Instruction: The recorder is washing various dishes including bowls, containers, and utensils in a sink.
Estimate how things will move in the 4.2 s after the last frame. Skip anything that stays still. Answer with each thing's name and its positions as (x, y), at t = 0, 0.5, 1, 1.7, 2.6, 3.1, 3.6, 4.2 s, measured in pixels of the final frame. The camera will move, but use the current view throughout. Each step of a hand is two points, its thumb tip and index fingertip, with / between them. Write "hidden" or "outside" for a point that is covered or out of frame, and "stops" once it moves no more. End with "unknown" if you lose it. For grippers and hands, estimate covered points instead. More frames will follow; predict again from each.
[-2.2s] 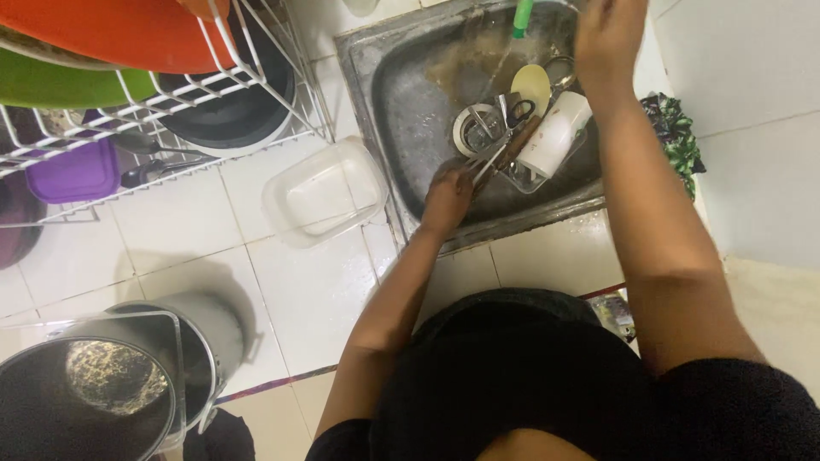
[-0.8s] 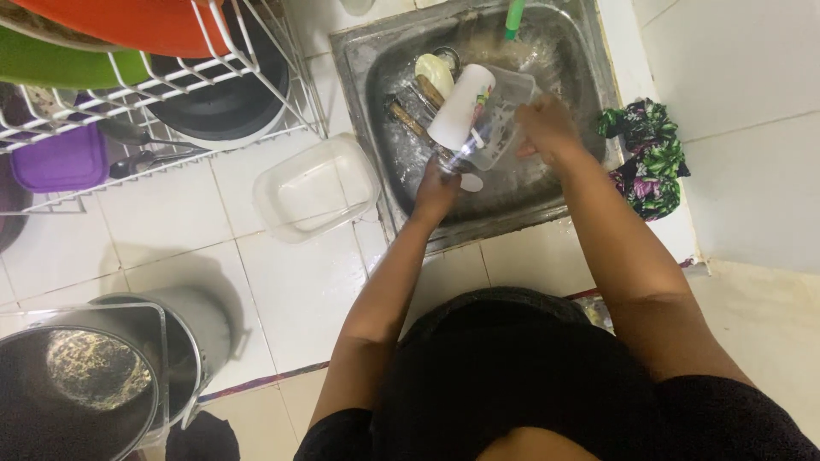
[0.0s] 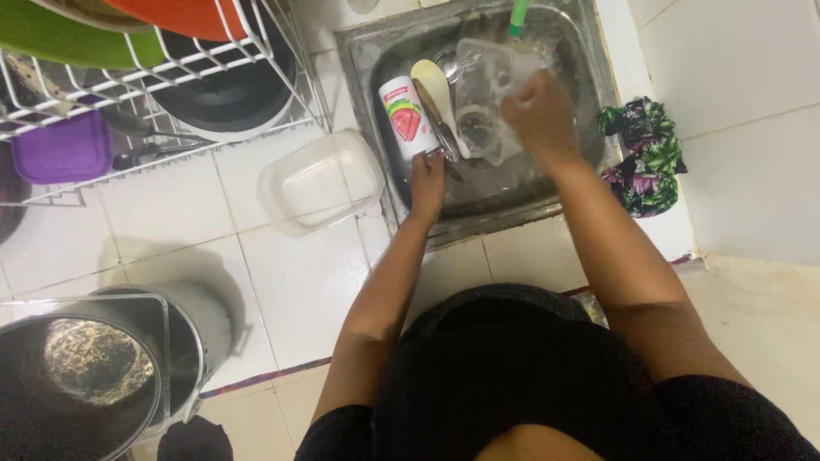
clear rectangular plastic container: (497, 92) (528, 77) (518, 84) stops
small white plastic spoon: hidden hidden (471, 114) (491, 89) (463, 166) (444, 159) stops
metal tongs: (428, 123) (444, 142) (444, 142) hidden hidden hidden hidden hidden
left hand: (440, 154)/(431, 155) (440, 156)/(423, 147) (440, 159)/(428, 157) (436, 157)/(428, 156) (457, 160)/(467, 168) (443, 151)/(450, 158) (448, 151)/(457, 157) (450, 158)/(455, 159)
right hand: (510, 101)/(526, 98) (567, 93)/(552, 103) (491, 118)/(489, 109) (472, 109)/(475, 124) (461, 198)/(459, 203) outside outside outside

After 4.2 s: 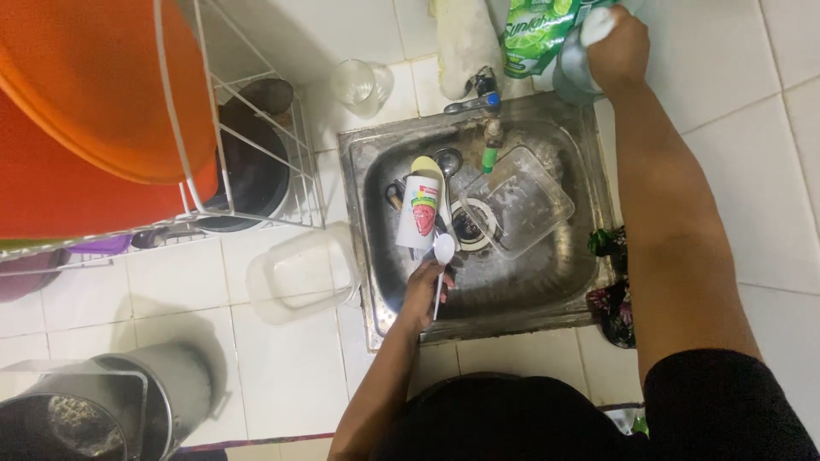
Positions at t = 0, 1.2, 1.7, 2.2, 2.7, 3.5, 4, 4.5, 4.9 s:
white printed plastic cup: (419, 213) (419, 213) (419, 213) (419, 213) (419, 213) (410, 216) (425, 230) (461, 244) (459, 248)
small white plastic spoon: (442, 262) (485, 341) (498, 338) (506, 310) (504, 272) (494, 291) stops
green scrubbing cloth: (598, 26) (495, 282) (524, 264) (492, 267) (476, 284) (496, 287) (518, 289) (458, 292) (451, 281)
left hand: (441, 266)/(448, 265) (479, 302)/(490, 304) (487, 306)/(498, 300) (483, 298)/(491, 317) (472, 294)/(480, 305) (422, 240)/(380, 213) (428, 247)/(413, 228) (445, 265)/(457, 252) (439, 267)/(459, 255)
right hand: (607, 31)/(614, 6) (490, 290)/(486, 273) (521, 255)/(522, 242) (508, 255)/(497, 249) (488, 261)/(476, 254) (516, 254)/(480, 272) (546, 264)/(503, 270) (468, 298)/(461, 280) (463, 294)/(456, 274)

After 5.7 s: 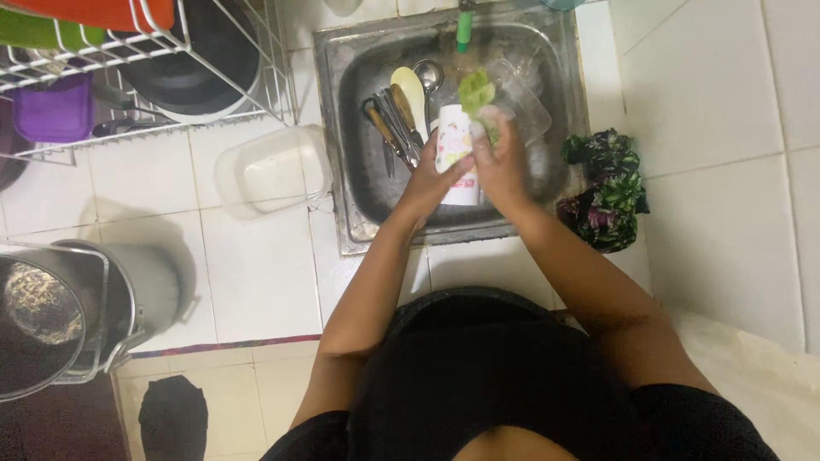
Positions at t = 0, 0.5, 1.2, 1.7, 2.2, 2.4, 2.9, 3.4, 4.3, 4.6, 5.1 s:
white printed plastic cup: (459, 154) (460, 172) (446, 144) (453, 153) (429, 159) (430, 154) (435, 151) (442, 163) (509, 77) stops
cream rice paddle: (409, 95) (409, 95) (409, 95) (409, 95) (409, 95) (409, 95) (409, 95) (409, 95) (409, 95) (407, 77) (408, 76)
green scrubbing cloth: (477, 95) (470, 128) (463, 142) (480, 132) (468, 168) (451, 160) (454, 186) (467, 178) (513, 72) (507, 73) (520, 61)
left hand: (467, 158)/(446, 129) (461, 199)/(449, 135) (430, 137)/(424, 116) (444, 138)/(457, 132) (410, 140)/(430, 136) (413, 137)/(432, 136) (426, 136)/(414, 134) (413, 138)/(419, 138) (408, 111)/(406, 106) (429, 103)/(413, 96) (414, 94)/(409, 104)
right hand: (480, 128)/(487, 108) (476, 120)/(465, 101) (475, 150)/(468, 132) (486, 131)/(479, 118) (480, 185)/(463, 143) (466, 176)/(459, 149) (448, 197)/(447, 178) (453, 191)/(444, 161) (497, 99)/(506, 67) (495, 74)/(511, 52) (524, 54)/(535, 35)

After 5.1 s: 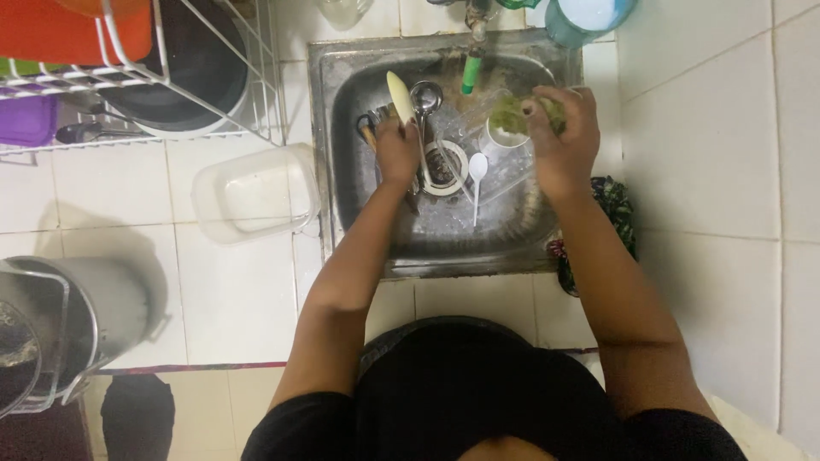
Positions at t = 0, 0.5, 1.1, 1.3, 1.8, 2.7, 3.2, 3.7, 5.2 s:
cream rice paddle: (406, 113) (428, 178) (445, 226) (443, 227) (449, 213) (448, 228) (416, 188) (406, 195) (467, 186)
green scrubbing cloth: (523, 115) (469, 166) (454, 142) (461, 139) (503, 152) (462, 137) (434, 207) (476, 203) (483, 228)
left hand: (411, 122)/(405, 131) (420, 166)/(433, 166) (423, 185)/(463, 210) (414, 190)/(463, 211) (407, 190)/(467, 195) (422, 191)/(463, 219) (411, 172)/(435, 166) (388, 161)/(423, 170) (466, 157)/(476, 162)
right hand: (528, 109)/(540, 91) (495, 147)/(493, 134) (448, 176)/(454, 166) (456, 172)/(464, 154) (505, 160)/(508, 137) (468, 153)/(471, 129) (438, 240)/(427, 221) (470, 226)/(470, 199) (473, 227)/(478, 210)

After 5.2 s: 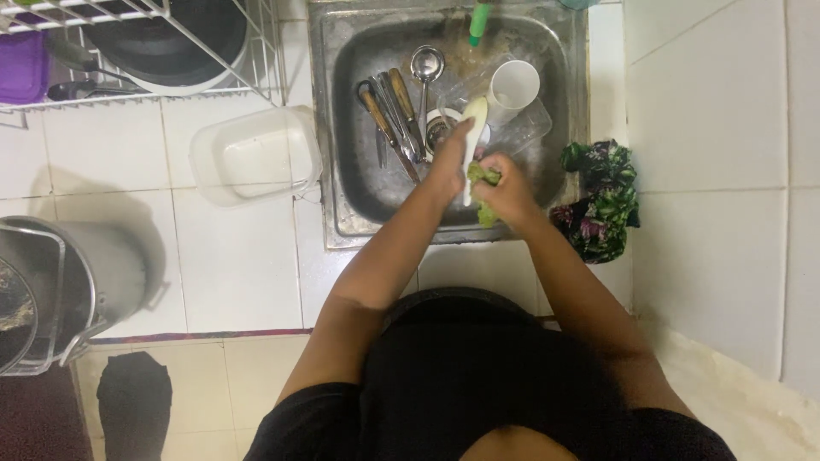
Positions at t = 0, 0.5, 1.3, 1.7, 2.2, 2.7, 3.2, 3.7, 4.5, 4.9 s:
green scrubbing cloth: (484, 190) (508, 172) (526, 160) (499, 171) (474, 165) (463, 167) (471, 165) (507, 142) (453, 154) (454, 142)
wooden-handled knife: (388, 133) (388, 133) (388, 133) (382, 121) (392, 135) (476, 155) (469, 148) (474, 180) (456, 148) (431, 179)
left hand: (467, 119)/(477, 126) (481, 132)/(484, 132) (391, 115)/(372, 112) (383, 120)/(366, 125) (380, 127)/(366, 128) (422, 163)/(417, 160) (442, 180)/(450, 175) (441, 194)/(447, 188) (421, 160)/(440, 157) (416, 158)/(448, 146)
right hand: (473, 189)/(479, 171) (503, 169)/(508, 153) (527, 158)/(534, 141) (512, 158)/(509, 145) (504, 150)/(482, 142) (480, 154)/(474, 145) (494, 155)/(487, 135) (514, 133)/(529, 111) (454, 165)/(459, 138) (450, 159)/(452, 133)

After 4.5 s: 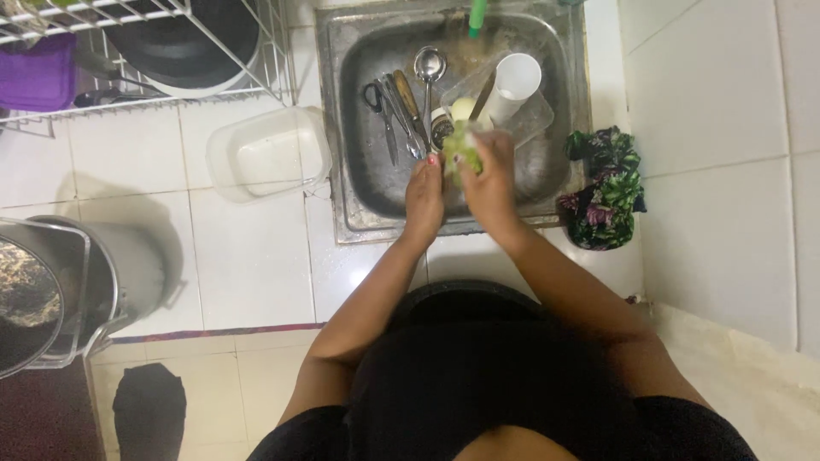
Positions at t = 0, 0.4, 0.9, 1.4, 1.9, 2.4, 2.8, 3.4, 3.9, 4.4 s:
green scrubbing cloth: (461, 149) (462, 136) (458, 136) (467, 185) (448, 160) (454, 180) (503, 179) (513, 162) (509, 154) (474, 141)
wooden-handled knife: (470, 124) (451, 151) (455, 128) (453, 132) (443, 176) (454, 144) (469, 125) (479, 96) stops
metal tongs: (402, 115) (402, 115) (402, 115) (402, 115) (402, 115) (402, 115) (402, 115) (389, 99) (387, 111) (433, 127)
left hand: (430, 156)/(448, 153) (426, 153)/(456, 141) (431, 149)/(457, 140) (439, 152)/(454, 146) (435, 157)/(452, 158) (441, 149)/(464, 148) (472, 144)/(476, 154) (425, 123)/(413, 126) (396, 132)/(384, 135) (433, 158)/(426, 154)
right hand: (463, 159)/(468, 132) (458, 153)/(460, 127) (464, 157)/(463, 125) (471, 189)/(465, 161) (455, 177)/(456, 150) (459, 190)/(459, 166) (517, 178)/(513, 160) (533, 156)/(534, 141) (532, 144)/(522, 129) (498, 133)/(489, 125)

